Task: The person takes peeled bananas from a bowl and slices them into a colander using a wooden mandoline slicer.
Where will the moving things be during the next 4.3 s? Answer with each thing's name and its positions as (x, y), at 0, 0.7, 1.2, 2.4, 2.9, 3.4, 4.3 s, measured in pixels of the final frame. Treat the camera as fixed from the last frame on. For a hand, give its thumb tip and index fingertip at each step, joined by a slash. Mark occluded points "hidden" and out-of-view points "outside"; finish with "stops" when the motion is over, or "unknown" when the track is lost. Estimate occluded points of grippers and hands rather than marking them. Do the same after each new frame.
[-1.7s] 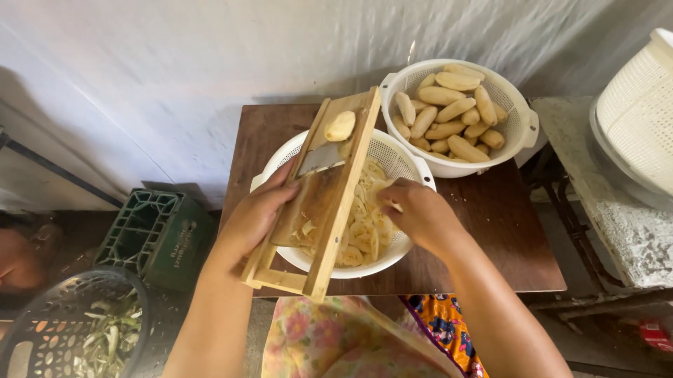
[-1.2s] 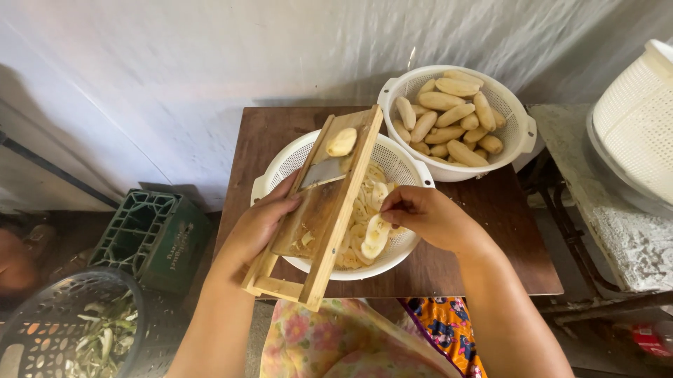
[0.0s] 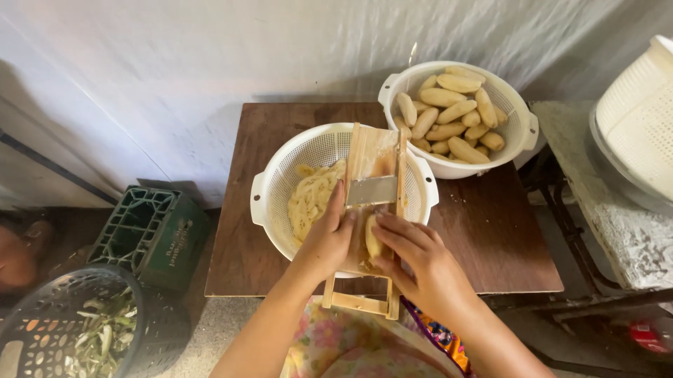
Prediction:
wooden mandoline slicer: (368, 218) (371, 215) (378, 214) (303, 170) (330, 198) (360, 216) (359, 214)
peeled banana piece: (373, 235) (365, 204) (365, 211) (302, 106) (329, 144) (353, 188) (345, 197)
left hand: (353, 215)/(338, 179) (347, 211)/(343, 184) (347, 204)/(360, 188) (261, 158)/(280, 133) (293, 192)/(306, 169) (330, 208)/(335, 190) (325, 205)/(333, 187)
right hand: (380, 259)/(380, 225) (372, 224)/(368, 196) (371, 226)/(366, 200) (397, 190)/(390, 174) (390, 195)/(382, 173) (355, 200)/(351, 179) (352, 205)/(347, 184)

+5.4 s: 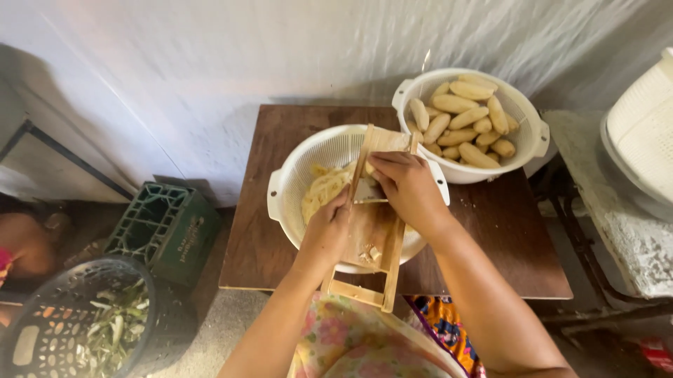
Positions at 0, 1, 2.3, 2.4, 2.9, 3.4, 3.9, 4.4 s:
wooden mandoline slicer: (373, 215) (376, 216) (356, 196) (367, 213) (376, 215) stops
peeled banana piece: (371, 167) (372, 175) (365, 143) (375, 161) (364, 217) (382, 173) (376, 185) (376, 197)
left hand: (346, 202)/(350, 190) (348, 204)/(352, 193) (324, 187)/(343, 170) (343, 193)/(355, 173) (346, 204)/(352, 186) (353, 204)/(357, 189) (351, 211)/(359, 199) (348, 211)/(353, 197)
right hand: (379, 179)/(369, 161) (379, 191)/(372, 174) (415, 160)/(413, 150) (406, 165)/(402, 150) (369, 228)/(368, 210) (384, 184)/(385, 169) (379, 197)/(378, 183) (381, 206)/(379, 190)

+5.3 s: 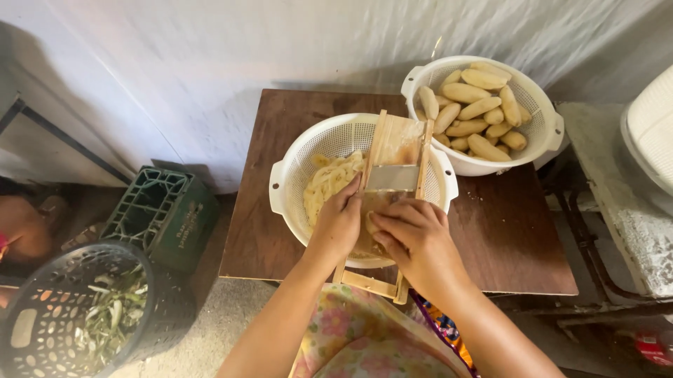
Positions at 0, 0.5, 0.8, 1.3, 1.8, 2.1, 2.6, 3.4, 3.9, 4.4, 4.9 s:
peeled banana piece: (373, 223) (378, 211) (396, 164) (392, 157) (405, 158) (382, 203) (379, 182) (394, 168) (382, 195) (384, 199) (382, 202)
right hand: (381, 236)/(377, 217) (386, 223)/(384, 205) (400, 174)/(399, 159) (393, 163)/(395, 153) (404, 167)/(406, 157) (394, 214)/(389, 198) (387, 190)/(386, 178) (397, 177)/(399, 166) (387, 203)/(387, 190) (388, 212)/(386, 195) (389, 184)/(392, 175)

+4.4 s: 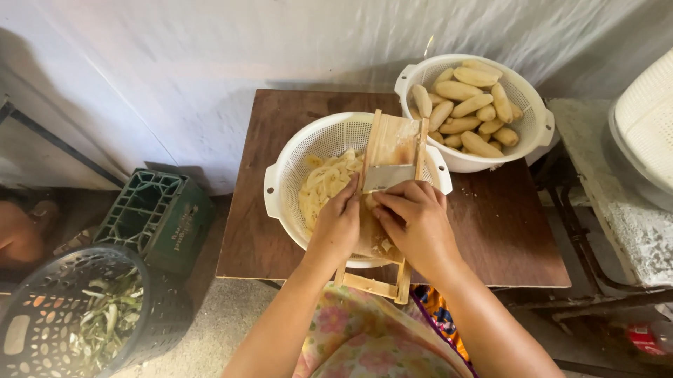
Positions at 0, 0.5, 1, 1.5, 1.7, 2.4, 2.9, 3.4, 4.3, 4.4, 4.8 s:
wooden mandoline slicer: (385, 204) (380, 205) (385, 206) (379, 208) (378, 206) (348, 181) (342, 184) (360, 205) stops
peeled banana piece: (373, 200) (372, 203) (371, 206) (378, 174) (381, 192) (357, 154) (348, 161) (366, 191) (349, 190) (361, 173) (348, 212)
left hand: (353, 195)/(357, 177) (353, 193)/(357, 175) (353, 199)/(358, 181) (351, 200)/(354, 182) (350, 196)/(354, 176) (317, 163)/(337, 163) (311, 173)/(330, 169) (331, 195)/(336, 174) (337, 196)/(341, 176) stops
right hand: (378, 212)/(376, 195) (378, 185)/(380, 176) (377, 216)/(374, 203) (382, 183)/(383, 168) (384, 196)/(386, 182) (376, 217)/(363, 207) (378, 219)/(376, 215) (413, 179)/(411, 166) (360, 192)/(353, 178) (365, 183)/(359, 167) (357, 220)/(349, 204)

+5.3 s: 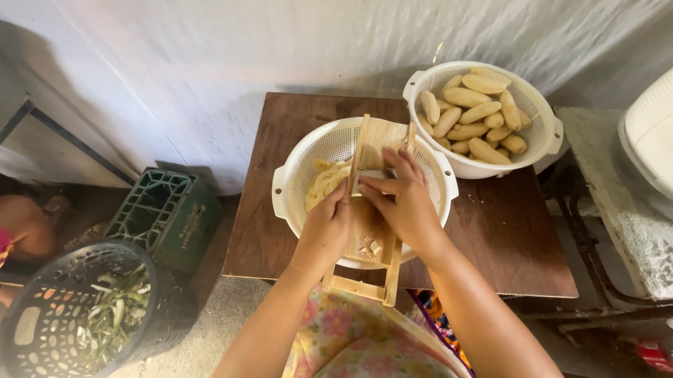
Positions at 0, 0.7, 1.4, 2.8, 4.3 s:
wooden mandoline slicer: (372, 208) (374, 205) (373, 211) (374, 208) (334, 190)
left hand: (344, 195)/(348, 179) (344, 198)/(347, 181) (348, 197)/(350, 178) (348, 196)/(349, 179) (303, 175)/(322, 168)
right hand: (366, 193)/(362, 177) (368, 190)/(365, 175) (365, 201)/(371, 193) (369, 189)/(369, 177) (421, 108)/(423, 102)

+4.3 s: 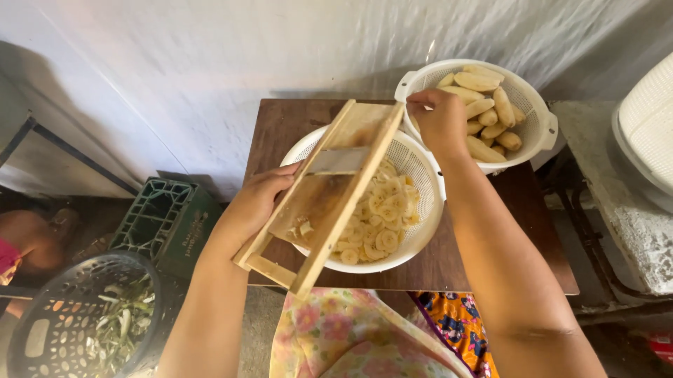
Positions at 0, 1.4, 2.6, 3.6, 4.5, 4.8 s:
wooden mandoline slicer: (324, 192) (370, 197) (359, 196) (359, 195) (361, 195) (364, 189)
whole peeled banana: (477, 108) (471, 109) (359, 164) (340, 188) (346, 156) (356, 219)
left hand: (292, 179)/(311, 171) (342, 187)/(339, 168) (332, 193)/(326, 168) (327, 192)/(328, 173) (327, 193)/(333, 179) (329, 190)/(336, 178)
right hand: (409, 105)/(411, 99) (488, 104)/(482, 94) (365, 177)/(357, 154) (351, 206)/(343, 179) (349, 170)/(349, 150) (358, 230)/(355, 204)

